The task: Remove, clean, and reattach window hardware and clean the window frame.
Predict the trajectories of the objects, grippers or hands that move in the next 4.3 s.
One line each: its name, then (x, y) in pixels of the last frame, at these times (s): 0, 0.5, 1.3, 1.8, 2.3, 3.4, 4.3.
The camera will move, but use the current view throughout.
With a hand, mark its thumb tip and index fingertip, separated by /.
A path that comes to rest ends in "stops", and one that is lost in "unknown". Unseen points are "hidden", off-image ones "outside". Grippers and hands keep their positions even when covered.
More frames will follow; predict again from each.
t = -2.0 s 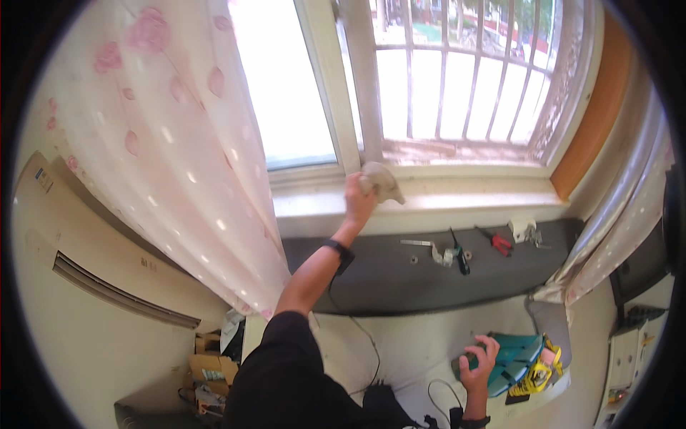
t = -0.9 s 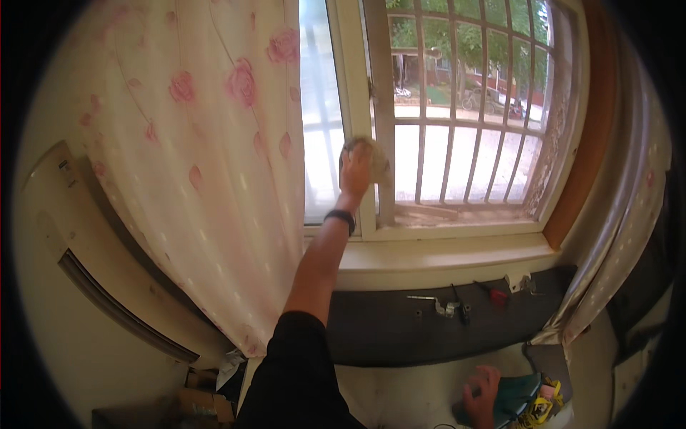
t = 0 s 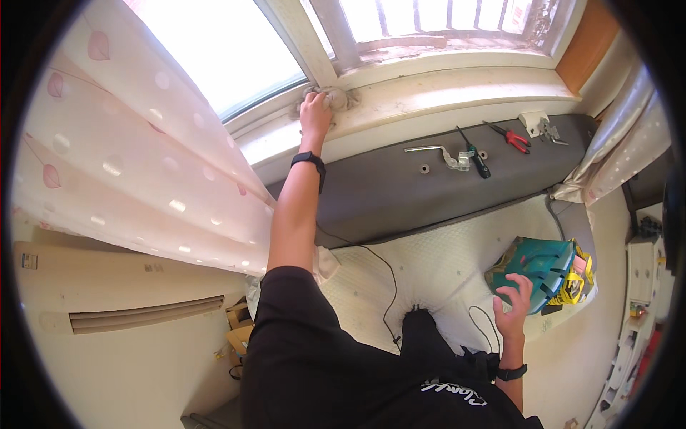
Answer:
beige cleaning rag: (331, 101) (357, 98) (325, 130) (415, 272) (509, 422) outside outside
left hand: (325, 102)/(326, 90) (387, 105)/(373, 92) (314, 137)/(313, 124) (387, 271)/(388, 253) outside/(505, 422) outside outside
right hand: (496, 299)/(502, 293) (495, 294)/(500, 289) (508, 295)/(513, 291) (541, 331)/(552, 316) (556, 403)/(569, 392) outside outside/(589, 428)

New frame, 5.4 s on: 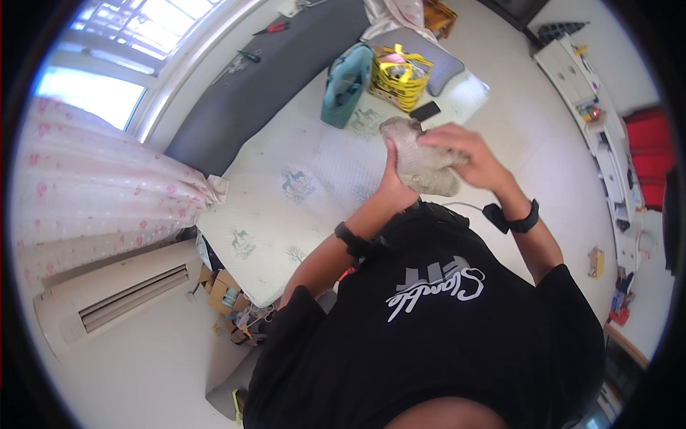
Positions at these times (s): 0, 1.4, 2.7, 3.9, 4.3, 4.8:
beige cleaning rag: (420, 159) (163, 113) (149, 72) (160, 71) (181, 47) (211, 12)
left hand: (390, 139)/(425, 130) (142, 107)/(152, 107) (153, 75)/(142, 74) (163, 72)/(157, 71) (185, 44)/(182, 46) (211, 13)/(208, 9)
right hand: (450, 162)/(424, 140) (391, 33)/(382, 26) (378, 15)/(377, 9) (305, 39)/(311, 40) stops

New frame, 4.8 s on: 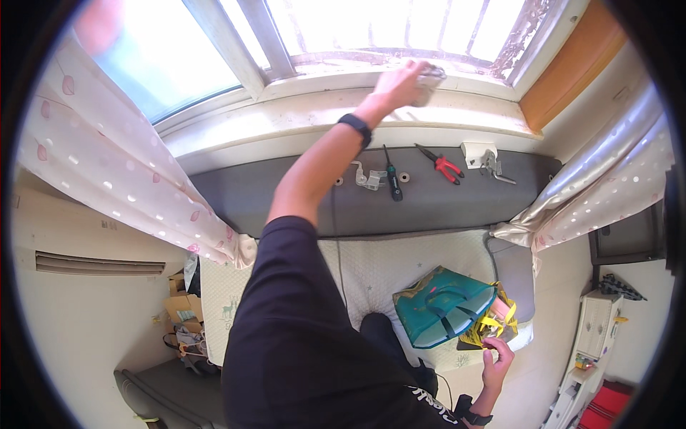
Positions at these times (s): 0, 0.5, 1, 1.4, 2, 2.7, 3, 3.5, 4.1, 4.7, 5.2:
beige cleaning rag: (424, 84) (284, 81) (398, 79) (269, 77) (426, 79) (487, 82) (473, 84) (488, 88) (483, 85) (413, 76) (308, 98)
left hand: (421, 86)/(425, 71) (308, 73)/(300, 64) (423, 76)/(424, 68) (278, 80)/(267, 75) (446, 84)/(442, 75) (505, 88)/(505, 82) (489, 91)/(492, 82) (506, 97)/(512, 80) (497, 95)/(508, 78) (413, 83)/(416, 69) (329, 102)/(308, 87)
right hand: (484, 348)/(487, 340) (484, 340)/(486, 334) (480, 327)/(484, 320) (476, 315)/(479, 307) (490, 340)/(492, 335) (498, 354)/(498, 351) (500, 346)/(501, 343) (510, 359)/(509, 356) (508, 349)/(508, 346) (496, 331)/(496, 329) (491, 320)/(491, 319)

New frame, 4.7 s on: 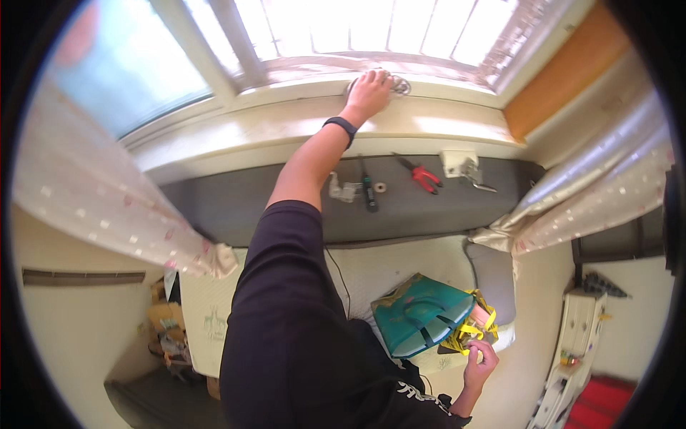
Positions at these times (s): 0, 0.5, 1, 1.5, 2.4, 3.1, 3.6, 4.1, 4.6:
beige cleaning rag: (386, 85) (275, 112) (365, 130) (249, 122) (302, 115) (300, 115) (244, 98) (319, 79) (274, 99)
left hand: (385, 93)/(389, 77) (296, 115)/(274, 100) (364, 141)/(363, 118) (267, 126)/(247, 111) (309, 122)/(298, 107) (305, 122)/(294, 107) (256, 105)/(241, 96) (331, 81)/(324, 72) (282, 106)/(280, 90)
right hand: (473, 346)/(473, 344) (466, 337)/(466, 335) (455, 332)/(454, 330) (465, 340)/(465, 340) (412, 266)/(418, 264) (380, 208)/(383, 209) (441, 276)/(443, 276) (482, 329)/(485, 330) (483, 327)/(485, 328)

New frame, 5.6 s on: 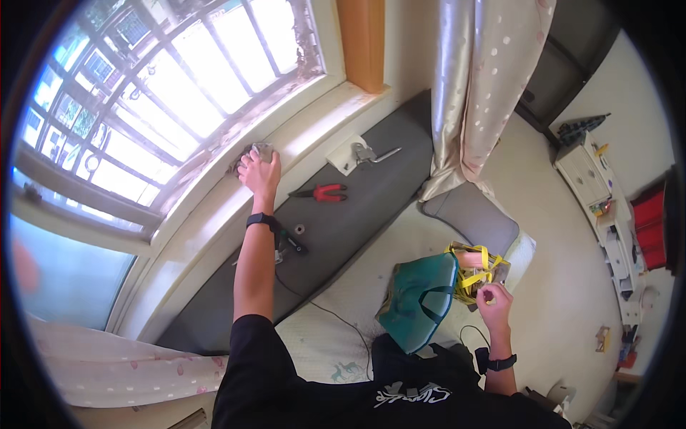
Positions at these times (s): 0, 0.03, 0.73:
beige cleaning rag: (256, 157) (264, 151) (349, 92)
left hand: (277, 151)/(253, 148) (283, 146)/(259, 143) (366, 92)/(347, 86)
right hand: (481, 290)/(485, 289) (484, 291)/(488, 290) (513, 313)/(516, 313)

